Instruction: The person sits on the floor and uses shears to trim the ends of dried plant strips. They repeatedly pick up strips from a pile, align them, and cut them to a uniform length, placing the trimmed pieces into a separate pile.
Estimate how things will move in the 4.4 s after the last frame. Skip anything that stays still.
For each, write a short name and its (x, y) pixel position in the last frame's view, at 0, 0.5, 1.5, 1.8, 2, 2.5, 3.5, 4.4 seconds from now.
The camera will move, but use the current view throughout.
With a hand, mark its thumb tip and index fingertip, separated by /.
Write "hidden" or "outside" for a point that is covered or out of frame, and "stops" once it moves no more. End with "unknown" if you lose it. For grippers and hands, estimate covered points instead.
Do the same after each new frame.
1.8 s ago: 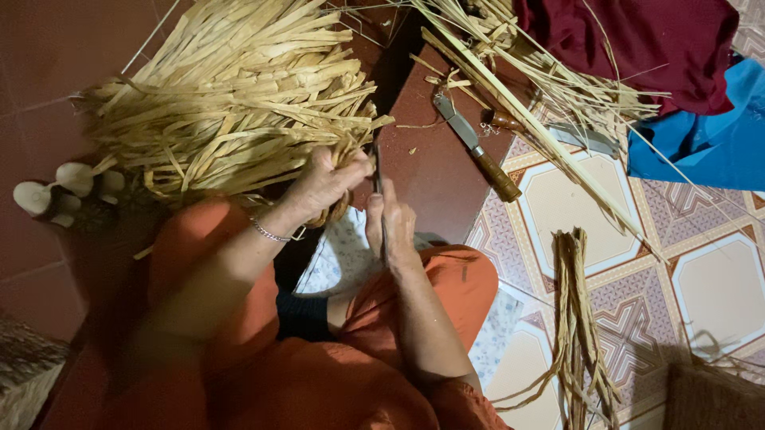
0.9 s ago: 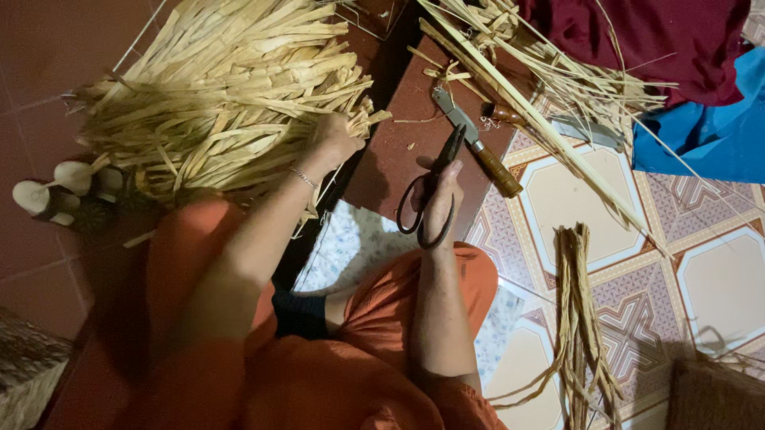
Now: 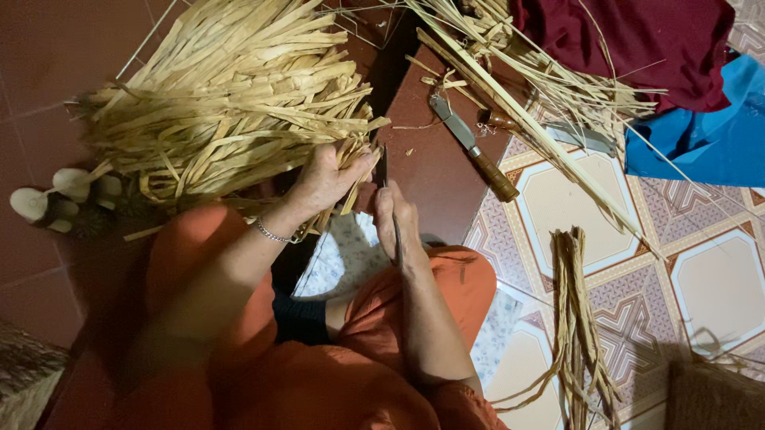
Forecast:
black metal shears: (388, 197) (393, 192) (434, 185) (410, 186) (384, 194) stops
bunch of dried plant strips: (281, 165) (284, 165) (282, 153) (276, 149) (276, 164) (274, 170) stops
left hand: (369, 158)/(367, 164) (370, 156)/(368, 161) (358, 139)/(357, 132) (364, 140)/(361, 139) (364, 153)/(360, 155) (367, 160)/(359, 167) (362, 153)/(354, 162) (367, 164)/(352, 176)
right hand: (385, 188)/(374, 194) (400, 189)/(377, 186) (451, 170)/(421, 170) (408, 175)/(394, 175) (381, 187)/(375, 184) (378, 191)/(368, 184) (371, 194)/(373, 167) (377, 193)/(375, 171)

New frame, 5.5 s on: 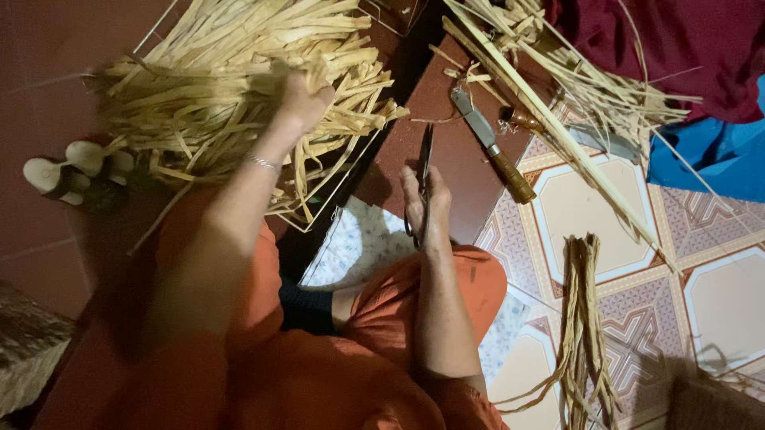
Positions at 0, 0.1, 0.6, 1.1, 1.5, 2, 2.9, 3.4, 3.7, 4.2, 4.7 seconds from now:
black metal shears: (422, 182) (423, 183) (404, 177) (393, 181) (396, 182) (443, 184) (390, 181) (395, 181) (418, 182) (433, 179) (436, 177)
bunch of dried plant strips: (239, 96) (241, 90) (263, 102) (282, 142) (281, 143) (264, 102) (280, 142) (282, 147) (277, 145) (285, 181) (280, 180)
left hand: (333, 90)/(324, 82) (336, 88)/(326, 80) (365, 101)/(355, 112) (382, 146)/(377, 143) (377, 143)/(365, 153) (361, 90)/(361, 88) (377, 139)/(374, 134) (379, 149)/(372, 144) (374, 139)/(365, 137) (358, 195)/(359, 196) (348, 193)/(348, 192)
right hand: (406, 171)/(410, 166) (406, 171)/(411, 166) (389, 173)/(404, 161) (386, 185)/(397, 163) (396, 182)/(390, 178) (467, 166)/(430, 165) (387, 181)/(380, 177) (393, 180)/(381, 173) (403, 172)/(406, 177) (420, 171)/(426, 169) (423, 169)/(430, 166)

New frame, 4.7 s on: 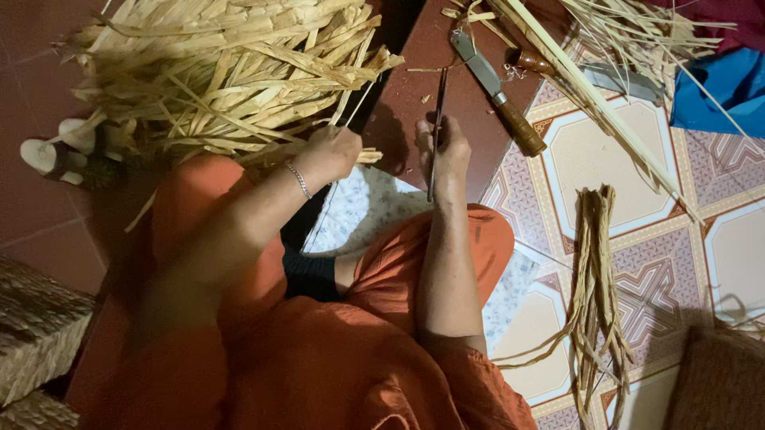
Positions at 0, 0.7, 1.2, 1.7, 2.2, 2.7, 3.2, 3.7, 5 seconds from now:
black metal shears: (436, 131) (390, 143) (385, 143) (384, 143) (450, 139) (441, 136) (400, 136) (397, 138) (434, 133)
bunch of dried plant strips: (273, 146) (268, 111) (267, 111) (267, 109) (215, 62) (255, 89) (269, 92) (275, 100) (206, 65)
left hand: (346, 156)/(345, 155) (367, 102)/(364, 93) (371, 105)/(365, 97) (373, 111)/(367, 100) (289, 28)/(281, 49) (340, 73)/(339, 69) (378, 91)/(376, 80) (385, 101)/(378, 95) (299, 24)/(294, 39)
right hand: (422, 123)/(429, 120) (387, 136)/(374, 135) (382, 143)/(377, 127) (383, 144)/(375, 129) (486, 117)/(435, 116) (469, 114)/(425, 116) (402, 132)/(388, 134) (396, 135)/(389, 128) (437, 114)/(421, 122)

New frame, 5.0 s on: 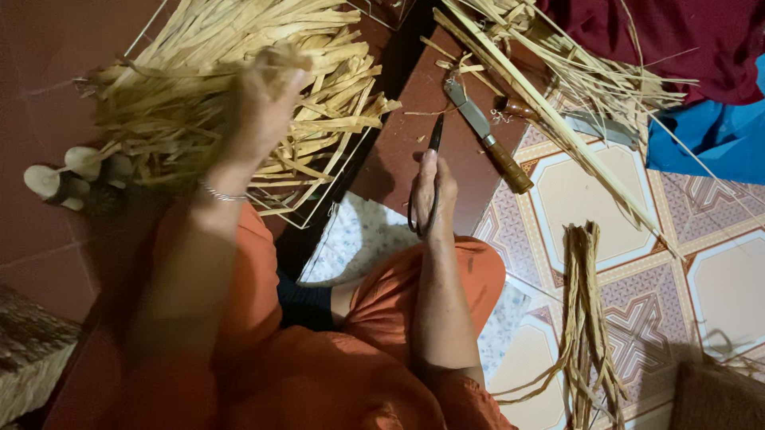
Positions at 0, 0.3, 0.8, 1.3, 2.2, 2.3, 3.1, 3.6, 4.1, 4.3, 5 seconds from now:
black metal shears: (428, 171) (427, 170) (432, 166) (394, 171) (390, 174) (390, 175) (398, 182) (375, 210) (354, 248) stops
bunch of dried plant strips: (221, 107) (269, 130) (277, 130) (276, 142) (277, 148) (276, 149) (238, 124) (151, 144) (77, 181) (68, 213) (9, 43)
left hand: (308, 74)/(302, 87) (352, 123)/(351, 124) (370, 117)/(361, 111) (372, 134)/(368, 128) (379, 145)/(372, 133) (379, 144)/(367, 130) (343, 91)/(338, 93) (190, 115)/(214, 127) (102, 156)/(145, 159) outside/(14, 158) outside
right hand: (431, 155)/(416, 160) (431, 155)/(416, 162) (430, 155)/(416, 161) (394, 171)/(380, 169) (387, 174)/(380, 166) (387, 176)/(381, 164) (390, 176)/(409, 168) (397, 188)/(400, 171) (327, 210)/(320, 185) (310, 223)/(293, 205) (306, 229)/(296, 209)

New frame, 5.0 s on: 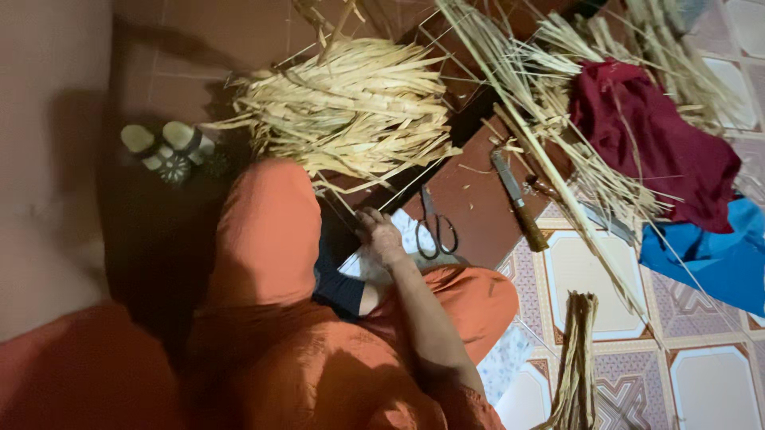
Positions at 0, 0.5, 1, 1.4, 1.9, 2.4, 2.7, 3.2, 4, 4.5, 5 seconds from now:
bunch of dried plant strips: (332, 18) (499, 43) (409, 85) (375, 86) (401, 107) (365, 96) (369, 124) (350, 135) (347, 134) (348, 132) (351, 143)
left hand: outside outside outside/(327, 4) outside/(357, 15) (422, 40)/(412, 56) (310, 27)/(347, 27) (369, 89)/(377, 96) (312, 67)/(321, 78) (306, 70)/(318, 85) (316, 75)/(329, 95) (305, 72)/(322, 89)
right hand: (359, 229)/(356, 209) (458, 110)/(568, 21) (444, 186)/(429, 191) (456, 208)/(444, 219) (422, 168)/(481, 86) (392, 180)/(397, 172) (401, 173)/(407, 171) (421, 216)/(433, 214) (455, 231)/(474, 208) (376, 170)/(389, 169) (410, 221)/(407, 232)

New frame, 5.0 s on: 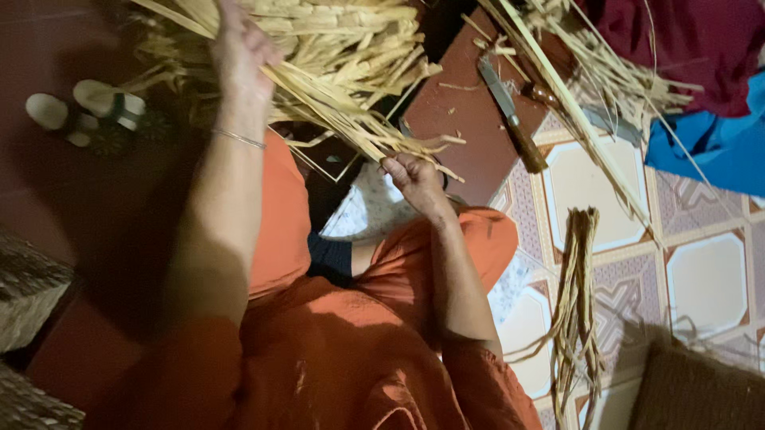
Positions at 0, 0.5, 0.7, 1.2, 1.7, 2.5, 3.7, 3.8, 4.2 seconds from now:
bunch of dried plant strips: (299, 86) (275, 82) (279, 92) (310, 77) (546, 210) (555, 295) (578, 299) stops
left hand: outside/(244, 13) outside/(231, 40) outside/(243, 25) outside (518, 155)/(516, 153) (539, 250)/(524, 239) (541, 226)/(545, 224) (528, 187)/(533, 184) (363, 30)/(366, 30)
right hand: (390, 166)/(389, 178) (352, 151)/(396, 96) (289, 141)/(313, 65) (402, 136)/(414, 118) (604, 313)/(608, 306) (527, 361)/(566, 368) (547, 322)/(553, 314) (551, 314)/(555, 311) (511, 202)/(511, 196)

